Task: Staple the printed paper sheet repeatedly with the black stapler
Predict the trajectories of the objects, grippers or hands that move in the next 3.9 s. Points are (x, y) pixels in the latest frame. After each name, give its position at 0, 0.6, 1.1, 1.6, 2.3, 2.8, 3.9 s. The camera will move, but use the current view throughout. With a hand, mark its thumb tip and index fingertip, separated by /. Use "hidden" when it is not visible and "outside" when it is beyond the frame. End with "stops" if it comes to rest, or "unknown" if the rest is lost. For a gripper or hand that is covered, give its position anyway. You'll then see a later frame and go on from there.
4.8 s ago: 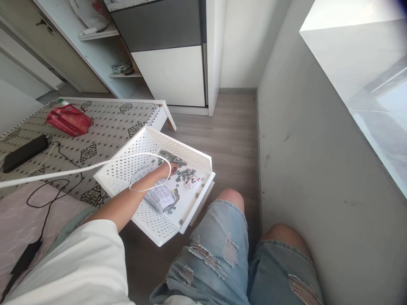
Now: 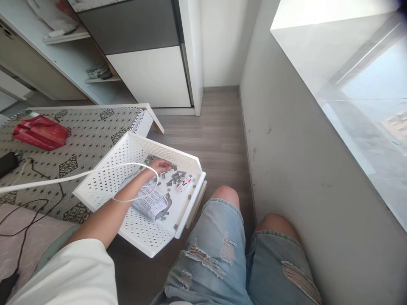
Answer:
small strips of staples: hidden hidden hidden (339, 241) hidden hidden outside

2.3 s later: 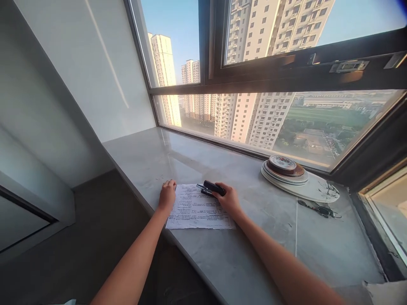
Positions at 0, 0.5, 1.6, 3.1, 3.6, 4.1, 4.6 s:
black stapler: (212, 189) (236, 178) (229, 180) (228, 181) (228, 180) (232, 179) (232, 178)
left hand: (175, 187)/(179, 189) (176, 186)/(179, 189) (236, 212)/(230, 196) (232, 209)/(235, 206) (231, 210)/(234, 209) (233, 211)/(237, 212) (211, 209)/(225, 211)
right hand: (214, 193)/(213, 186) (238, 177)/(238, 173) (231, 178)/(231, 176) (230, 179)/(230, 177) (230, 179)/(230, 177) (235, 177)/(234, 175) (235, 177)/(234, 175)

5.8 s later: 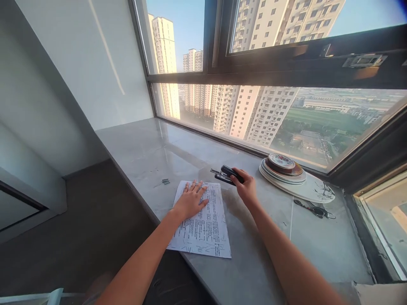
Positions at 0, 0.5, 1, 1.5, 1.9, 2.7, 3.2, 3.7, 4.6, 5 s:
black stapler: (229, 175) (232, 175) (224, 175) (204, 187) (207, 184) (213, 181) (213, 182) (212, 183) (213, 183) (226, 173)
small strips of staples: (166, 181) hidden hidden hidden (169, 173) (196, 179) (196, 182) (195, 183) hidden hidden
left hand: (208, 199)/(208, 186) (170, 175)/(172, 173) (166, 181)/(170, 182) (164, 177)/(165, 177) (172, 175)/(173, 175) (202, 179)/(203, 177) (202, 183)/(202, 181) (202, 185)/(202, 183) (203, 184)/(207, 177) (185, 178)/(188, 178)
right hand: (232, 175)/(230, 170) (235, 173)/(235, 168) (227, 175)/(227, 169) (206, 187)/(202, 182) (209, 183)/(207, 178) (215, 181)/(213, 175) (213, 182)/(211, 177) (213, 182)/(211, 177) (216, 183)/(213, 177) (230, 173)/(230, 168)

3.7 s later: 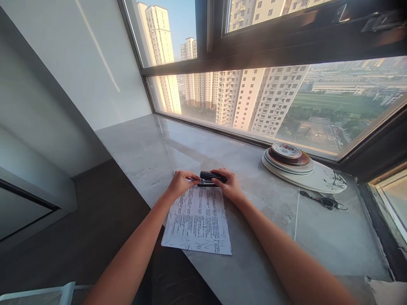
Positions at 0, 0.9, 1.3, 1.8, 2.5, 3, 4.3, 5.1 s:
black stapler: (211, 179) (211, 179) (226, 167) (226, 170) (227, 172) (226, 179) stops
printed paper sheet: (198, 218) (198, 218) (198, 218) (198, 218) (197, 212) (193, 204) (194, 211) (195, 210)
small strips of staples: (193, 180) hidden hidden (176, 174) stops
left hand: (201, 182)/(201, 179) (201, 181)/(205, 172) (184, 174)/(187, 175) (173, 174)/(178, 171) (205, 177)/(207, 175) (197, 172)/(202, 173) (205, 176)/(209, 177) (203, 172)/(208, 175)
right hand: (212, 178)/(209, 173) (215, 178)/(211, 173) (230, 167)/(230, 162) (229, 167)/(230, 163) (233, 172)/(227, 164) (230, 170)/(230, 179) (229, 168)/(232, 179) (231, 170)/(233, 179)

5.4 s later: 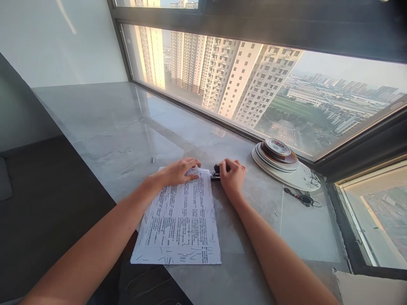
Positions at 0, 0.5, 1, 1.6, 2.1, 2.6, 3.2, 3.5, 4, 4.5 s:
printed paper sheet: (179, 214) (179, 215) (179, 214) (177, 217) (177, 218) (177, 221) (176, 223) (176, 223) (175, 224) (178, 221)
left hand: (199, 177)/(202, 169) (200, 182)/(208, 178) (200, 181)/(208, 177) (199, 183)/(209, 174) (198, 183)/(206, 175) (199, 184)/(208, 175) (198, 183)/(205, 180) (199, 184)/(204, 170) (199, 184)/(206, 177) (198, 182)/(204, 178)

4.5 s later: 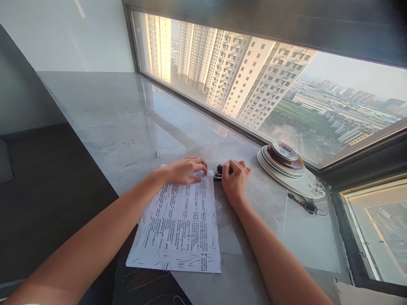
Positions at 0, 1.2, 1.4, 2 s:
right hand: (228, 164)/(227, 175) (221, 167)/(221, 177) (220, 167)/(220, 177) (217, 167)/(216, 174)

